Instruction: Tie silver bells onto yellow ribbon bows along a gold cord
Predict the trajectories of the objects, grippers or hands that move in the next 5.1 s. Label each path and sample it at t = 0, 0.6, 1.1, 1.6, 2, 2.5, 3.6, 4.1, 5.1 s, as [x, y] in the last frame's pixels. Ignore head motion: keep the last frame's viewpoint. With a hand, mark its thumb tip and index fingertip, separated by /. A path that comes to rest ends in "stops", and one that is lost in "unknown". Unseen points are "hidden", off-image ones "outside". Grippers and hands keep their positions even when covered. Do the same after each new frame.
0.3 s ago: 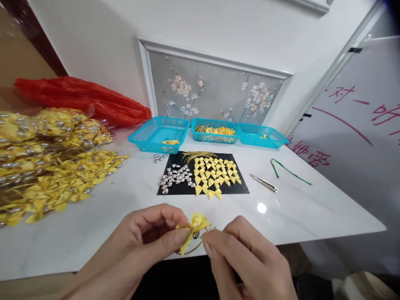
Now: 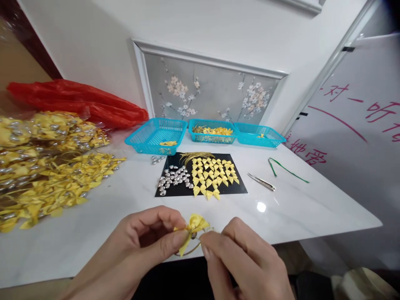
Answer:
yellow ribbon bow with silver bell and gold cord loop: [194, 227] [191, 230] [193, 227] [193, 223] [190, 223] [190, 223] [182, 242] [187, 242] [186, 241]
needle with yellow thread: [199, 238] [195, 237] hidden hidden hidden hidden [195, 265] [197, 255] [200, 254]
left hand: [187, 233]/[183, 233] [185, 240]/[181, 237] [185, 233]/[184, 233] [184, 232]/[182, 229] [187, 227]/[184, 229] [178, 236]/[177, 229] [183, 240]/[183, 247] [186, 242]/[191, 239] [185, 235]/[188, 247]
right hand: [214, 242]/[205, 260] [205, 233]/[199, 253] [207, 232]/[198, 252] [207, 230]/[200, 249] [206, 230]/[196, 244] [205, 233]/[196, 243] [202, 237]/[182, 254] [199, 232]/[190, 249] [201, 230]/[187, 246]

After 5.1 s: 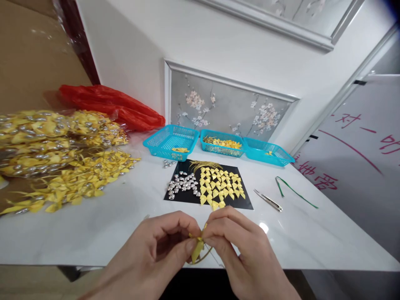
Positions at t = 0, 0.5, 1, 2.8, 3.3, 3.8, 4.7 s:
yellow ribbon bow with silver bell and gold cord loop: [199, 242] [198, 241] [200, 239] [187, 213] [177, 203] [207, 230] [207, 234]
needle with yellow thread: [212, 257] [213, 256] [213, 247] [244, 261] [244, 259] [244, 257] [210, 243]
left hand: [199, 236]/[201, 248] [197, 236]/[199, 247] [194, 238]/[200, 245] [189, 218]/[186, 224] [176, 209]/[172, 215] [206, 233]/[200, 241] [202, 235]/[198, 243]
right hand: [213, 235]/[201, 246] [212, 234]/[200, 244] [212, 230]/[205, 243] [249, 252]/[254, 269] unknown

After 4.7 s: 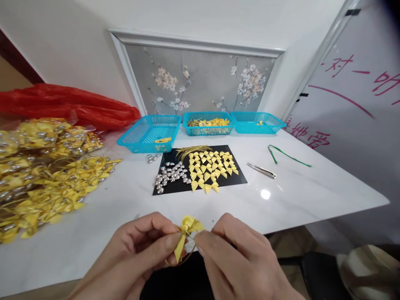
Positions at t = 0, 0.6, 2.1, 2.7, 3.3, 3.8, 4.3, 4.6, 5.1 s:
yellow ribbon bow with silver bell and gold cord loop: [188, 230] [187, 230] [191, 238] [189, 242] [190, 247] [186, 228] [176, 225] [171, 223] [143, 216]
needle with yellow thread: [192, 238] [195, 231] hidden hidden hidden [193, 253] [173, 258] [172, 277] [181, 275]
left hand: [182, 233]/[179, 241] [181, 238]/[177, 242] [187, 245]/[179, 247] [185, 249]/[178, 250] [189, 255]/[180, 252] [189, 234]/[182, 242] [177, 231]/[179, 240] [172, 232]/[181, 236] [142, 221]/[144, 227]
right hand: [214, 242]/[198, 255] [207, 232]/[194, 243] [198, 236]/[193, 250] [202, 238]/[184, 254] [199, 238]/[193, 259] [205, 228]/[190, 226] [204, 228]/[190, 242] [183, 234]/[164, 244] unknown

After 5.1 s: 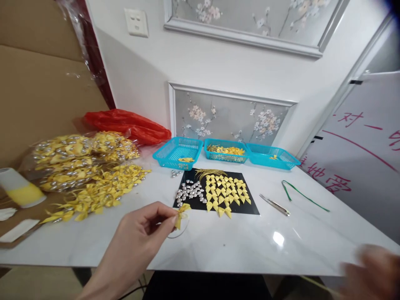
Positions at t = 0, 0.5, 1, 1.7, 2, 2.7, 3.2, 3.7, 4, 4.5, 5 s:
yellow ribbon bow with silver bell and gold cord loop: [181, 214] [213, 243] [213, 243] [211, 241] [208, 236] [208, 242] [209, 236] [217, 245] [215, 244] [216, 235] [211, 235]
needle with yellow thread: [212, 262] [217, 264] [222, 266] [223, 268] [224, 261] [225, 255] [232, 258] [233, 239] [234, 245] [226, 260] [220, 259]
left hand: [181, 217]/[180, 224] [208, 241]/[205, 249] [206, 244]/[208, 238] [199, 241]/[203, 236] [197, 238]/[202, 237] [188, 236]/[191, 232] [204, 242]/[201, 245] [215, 248]/[215, 251] [211, 234]/[210, 252] [211, 239]/[212, 247] [207, 239]/[211, 254]

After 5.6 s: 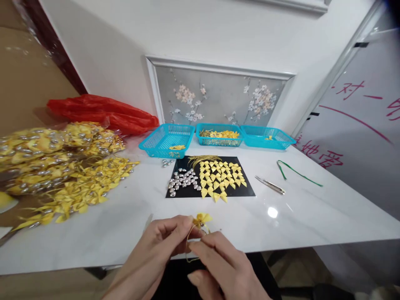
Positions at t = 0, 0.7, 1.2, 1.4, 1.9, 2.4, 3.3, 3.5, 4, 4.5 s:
yellow ribbon bow with silver bell and gold cord loop: [199, 222] [196, 223] [199, 225] [200, 224] [201, 226] [201, 219] [191, 219] [194, 223] [196, 221] [191, 217]
needle with yellow thread: [189, 248] [204, 257] [206, 256] [207, 256] [207, 256] hidden hidden hidden hidden hidden
left hand: [200, 216]/[203, 235] [202, 230]/[200, 243] [201, 221]/[199, 238] [202, 223]/[199, 238] [201, 223]/[201, 239] [199, 224]/[200, 236] [190, 216]/[184, 235] [186, 215]/[186, 234] [197, 220]/[175, 228] [197, 217]/[191, 225]
right hand: [197, 264]/[183, 250] [213, 223]/[198, 227] [214, 225]/[201, 236] [214, 227]/[201, 234] [212, 226]/[202, 238] [205, 228]/[189, 237] [261, 181]/[260, 184] [263, 181]/[260, 186] [272, 185]/[266, 188] [284, 193]/[274, 192]

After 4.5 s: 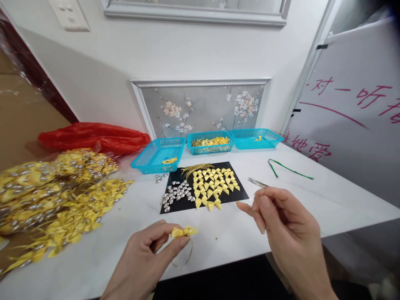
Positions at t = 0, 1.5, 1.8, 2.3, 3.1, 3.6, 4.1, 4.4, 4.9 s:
yellow ribbon bow with silver bell and gold cord loop: [184, 233] [179, 227] [201, 224] [205, 230] [204, 239] [202, 242] [202, 239] stops
small metal thread snips: [258, 183] [258, 183] [258, 183] [260, 185] [223, 221] [216, 227] [217, 224] [214, 229] [214, 229]
left hand: [189, 232]/[185, 241] [184, 225]/[179, 234] [203, 224]/[200, 222] [203, 234]/[203, 227] [204, 240]/[205, 235] [203, 241]/[208, 237] [204, 237]/[209, 237] [204, 238]/[212, 237] [205, 237]/[213, 237]

